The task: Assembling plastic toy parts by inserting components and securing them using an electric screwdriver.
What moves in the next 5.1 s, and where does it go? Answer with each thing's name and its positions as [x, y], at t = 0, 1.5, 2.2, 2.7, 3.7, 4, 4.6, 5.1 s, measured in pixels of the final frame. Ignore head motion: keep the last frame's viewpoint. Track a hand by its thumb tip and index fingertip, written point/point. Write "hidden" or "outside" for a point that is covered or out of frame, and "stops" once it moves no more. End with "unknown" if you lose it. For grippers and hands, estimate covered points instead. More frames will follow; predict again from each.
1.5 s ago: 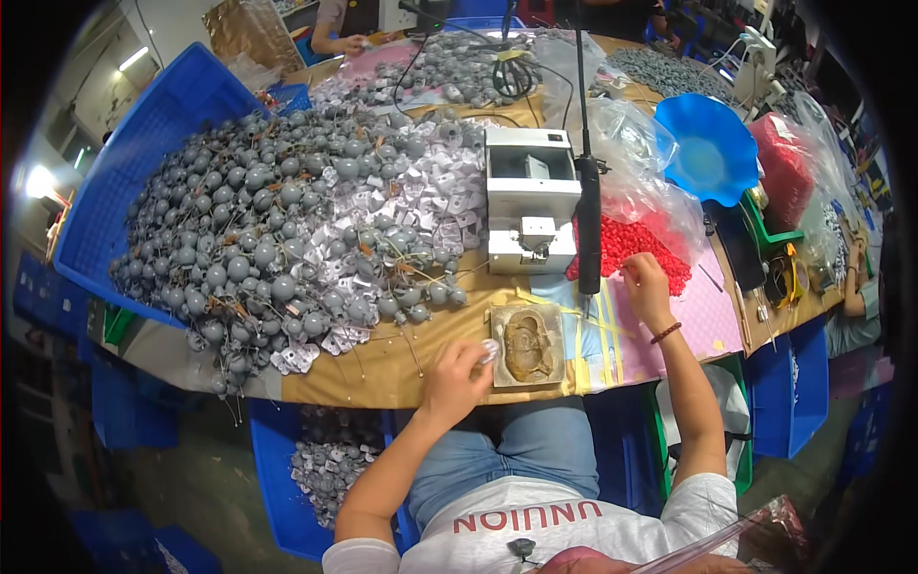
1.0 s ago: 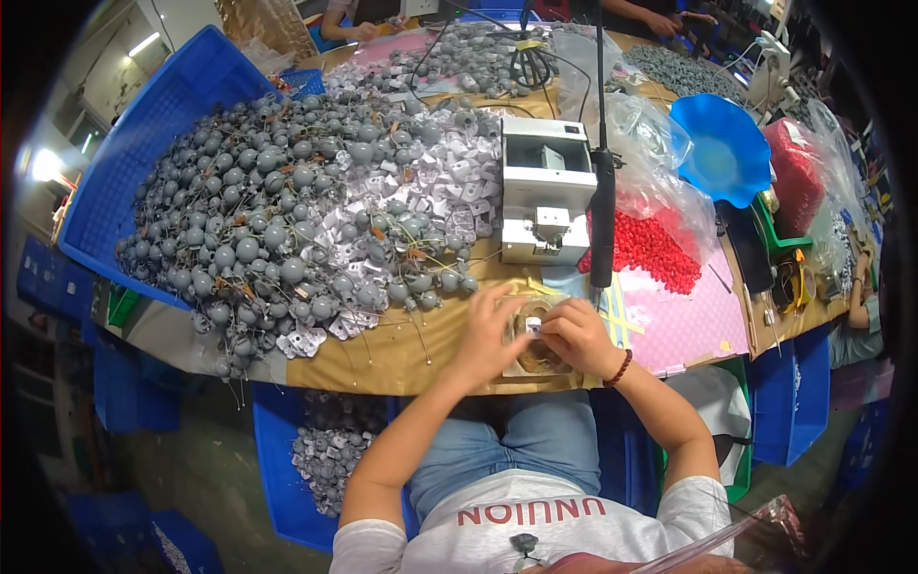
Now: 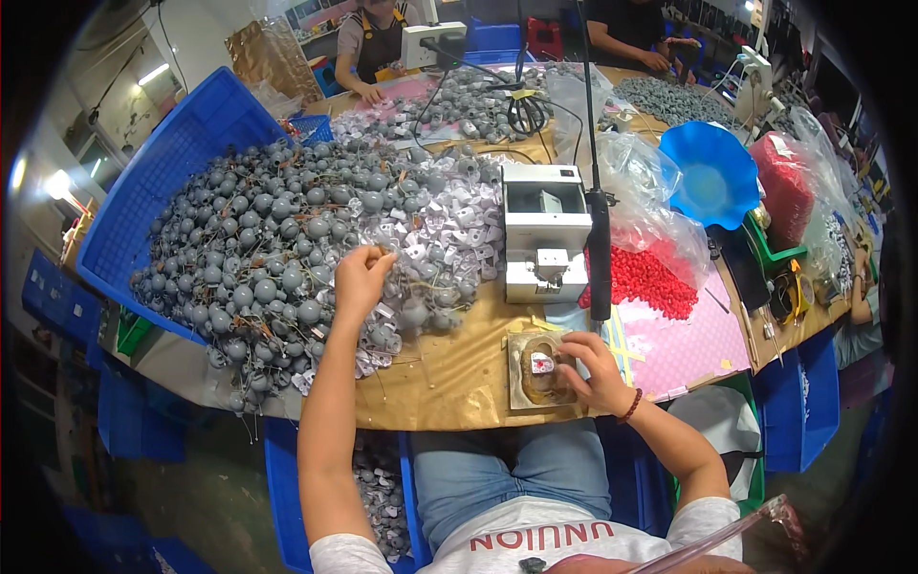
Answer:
gray round toy part with string: [416, 309] [468, 315] [487, 346] [488, 439] hidden hidden [594, 349] [577, 331]
left hand: [391, 258]/[382, 264] [409, 311]/[380, 274] [454, 339]/[453, 318] [483, 374]/[473, 319] [534, 409]/[535, 390] [524, 390]/[539, 364] [528, 385]/[541, 364] [532, 382]/[538, 366]
right hand: [561, 370]/[561, 349] [465, 282]/[457, 275] [522, 316]/[517, 307] [509, 422]/[496, 409] [555, 388]/[542, 369] [567, 384]/[552, 369] [591, 356]/[588, 336] [577, 346]/[570, 339]

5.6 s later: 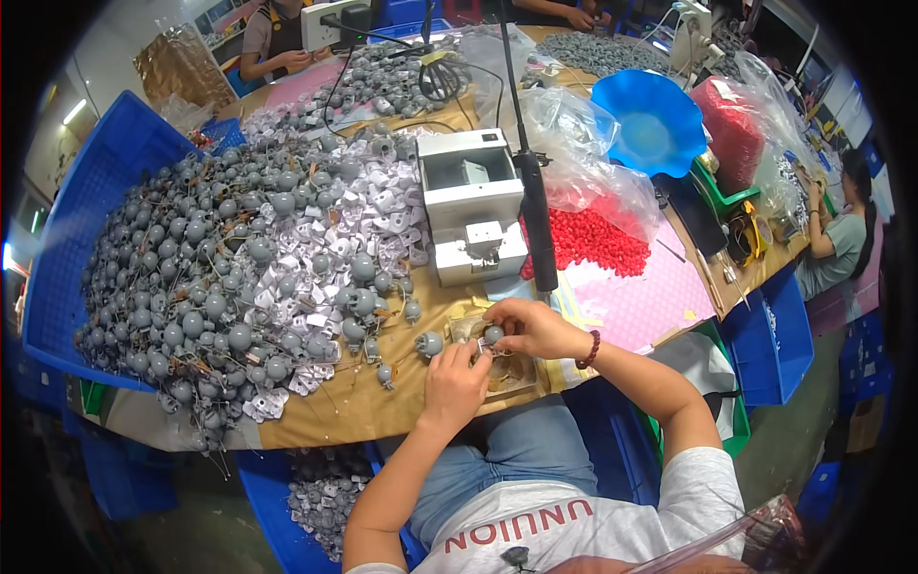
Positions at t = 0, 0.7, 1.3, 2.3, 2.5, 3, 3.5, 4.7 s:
black electric screwdriver: [536, 220] [535, 218] [516, 144] [552, 110] [506, 91] [500, 144] [519, 247] [527, 269]
left hand: [482, 371]/[487, 355] [491, 353]/[486, 331] [492, 355]/[487, 333] [490, 355]/[485, 333] [492, 354]/[486, 330] [493, 354]/[487, 331] [491, 354]/[484, 334] [488, 355]/[480, 333]
right hand: [498, 351]/[489, 321] [527, 230]/[537, 203] [469, 174]/[485, 142] [483, 136]/[498, 109] [464, 117]/[491, 97] [456, 170]/[470, 144] [477, 287]/[483, 237] [489, 305]/[492, 270]

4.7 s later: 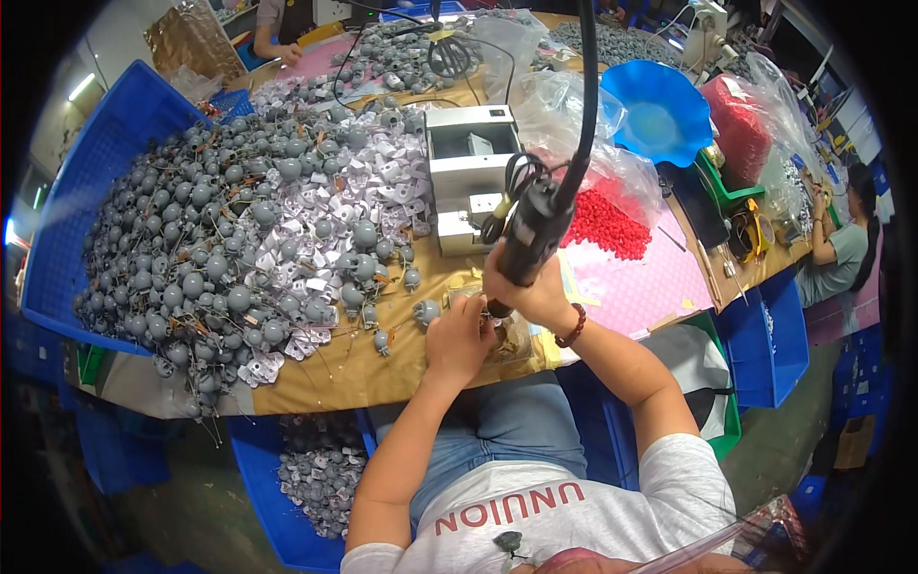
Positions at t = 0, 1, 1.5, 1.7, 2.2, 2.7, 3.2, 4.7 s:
black electric screwdriver: [528, 241] [540, 198] stops
small white plastic housing: hidden hidden hidden hidden [363, 376] [493, 326] [486, 316] [486, 316]
gray round toy part with string: [426, 311] [426, 311] [426, 311] [426, 311] [426, 311] [426, 311] [426, 311] [480, 371]
left hand: [485, 328]/[478, 305] [490, 331]/[483, 309] [362, 442]/[360, 432] [321, 353]/[321, 344] [370, 391]/[358, 373] [484, 339]/[485, 319] [461, 368]/[438, 337] [487, 372]/[486, 352]
right hand: [488, 273]/[493, 239] [487, 271]/[489, 272] [525, 308]/[516, 302] [530, 315]/[522, 309] [570, 250]/[572, 244] [568, 252]/[571, 249] [513, 313]/[513, 306] [504, 337]/[493, 323]

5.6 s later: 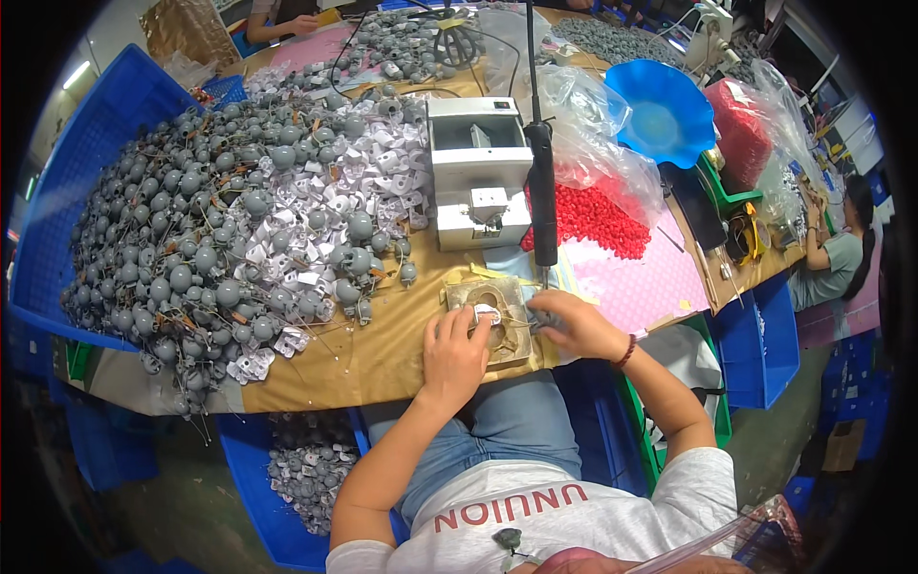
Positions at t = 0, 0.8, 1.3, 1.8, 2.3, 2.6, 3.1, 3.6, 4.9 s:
black electric screwdriver: [542, 194] [542, 194] [542, 194] [570, 172] [530, 106] [482, 150] [522, 223] [528, 277] [543, 190]
gray round toy part with string: [541, 317] [494, 305] [491, 299] [493, 314] [491, 311] [490, 312] hidden hidden [488, 305]
left hand: [476, 345]/[488, 316] [475, 343]/[485, 320] [488, 330]/[486, 297] [484, 325]/[485, 299] [484, 325]/[483, 299] [482, 325]/[481, 299] [484, 324]/[478, 306] [490, 326]/[482, 309] [485, 324]/[479, 302]
right hand: [545, 326]/[533, 301] [498, 313]/[493, 302] [488, 309]/[495, 279] [550, 197]/[580, 163] [477, 138]/[499, 99] [453, 189]/[468, 139] [475, 271]/[486, 233] [476, 317]/[479, 276] [486, 262]/[489, 261]

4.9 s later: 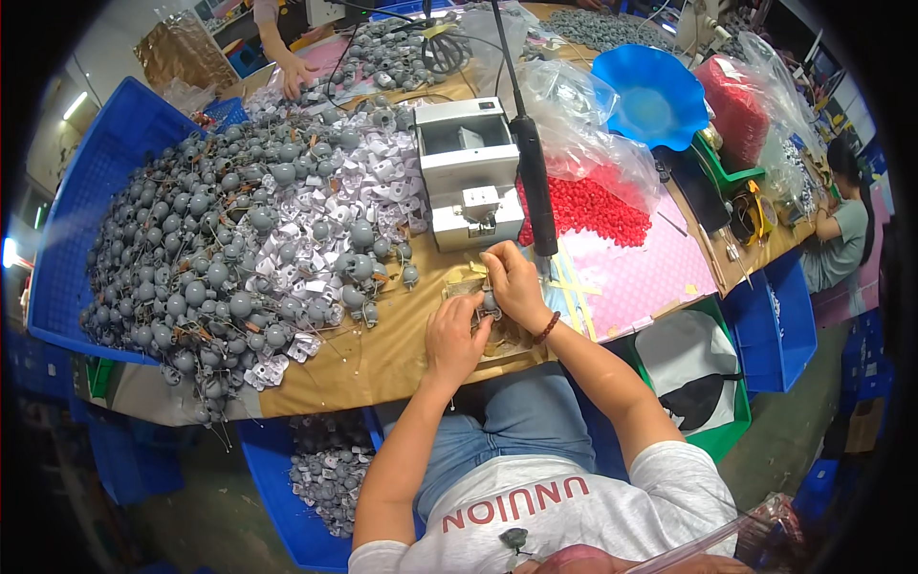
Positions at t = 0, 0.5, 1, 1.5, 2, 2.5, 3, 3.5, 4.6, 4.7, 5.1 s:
small white plastic housing: hidden hidden hidden [437, 357] [484, 311] stops
gray round toy part with string: hidden hidden hidden [359, 267] [359, 267] [346, 269] [456, 431] [465, 367] [534, 302] [535, 292] [544, 288]
left hand: [486, 321]/[478, 300] [383, 441]/[388, 426] [316, 358]/[308, 348] [441, 374]/[435, 363] [440, 300]/[434, 281] [328, 265]/[324, 245] [456, 381]/[468, 354] [482, 369]/[474, 348] [481, 342]/[485, 313] stops
right hand: [483, 260]/[486, 259] [533, 271]/[525, 270] [570, 254]/[568, 248] [569, 233]/[572, 230] [496, 319]/[496, 311] [501, 330]/[489, 317] [502, 332]/[494, 298] [503, 326]/[489, 315] [533, 308]/[516, 291] [549, 296]/[532, 274] [531, 288]/[530, 269]

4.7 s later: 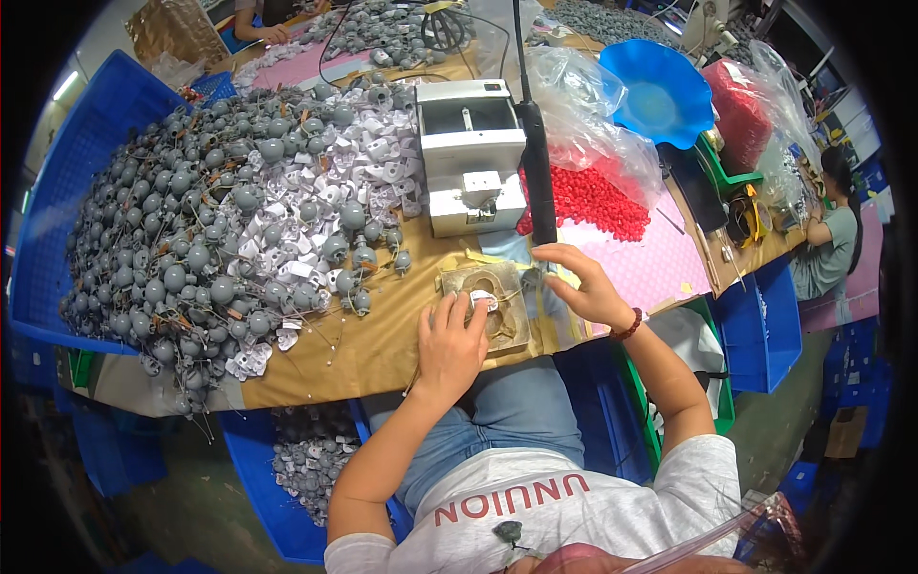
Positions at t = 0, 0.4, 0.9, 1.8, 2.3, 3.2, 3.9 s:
black electric screwdriver: [536, 172] [536, 172] [536, 172] [538, 169] [587, 117] [534, 100] [518, 186]
gray round toy part with string: [534, 283] [542, 279] [513, 280] [486, 298] [490, 298] [490, 299] [487, 305]
left hand: [475, 331]/[482, 303] [476, 334]/[481, 305] [474, 332]/[483, 305] [483, 313]/[480, 285] stops
right hand: [548, 288]/[532, 264] [529, 279]/[529, 259] [510, 285]/[503, 274] [531, 197]/[545, 166] [515, 146]/[544, 95] [472, 133]/[488, 109] [467, 246]/[483, 185]

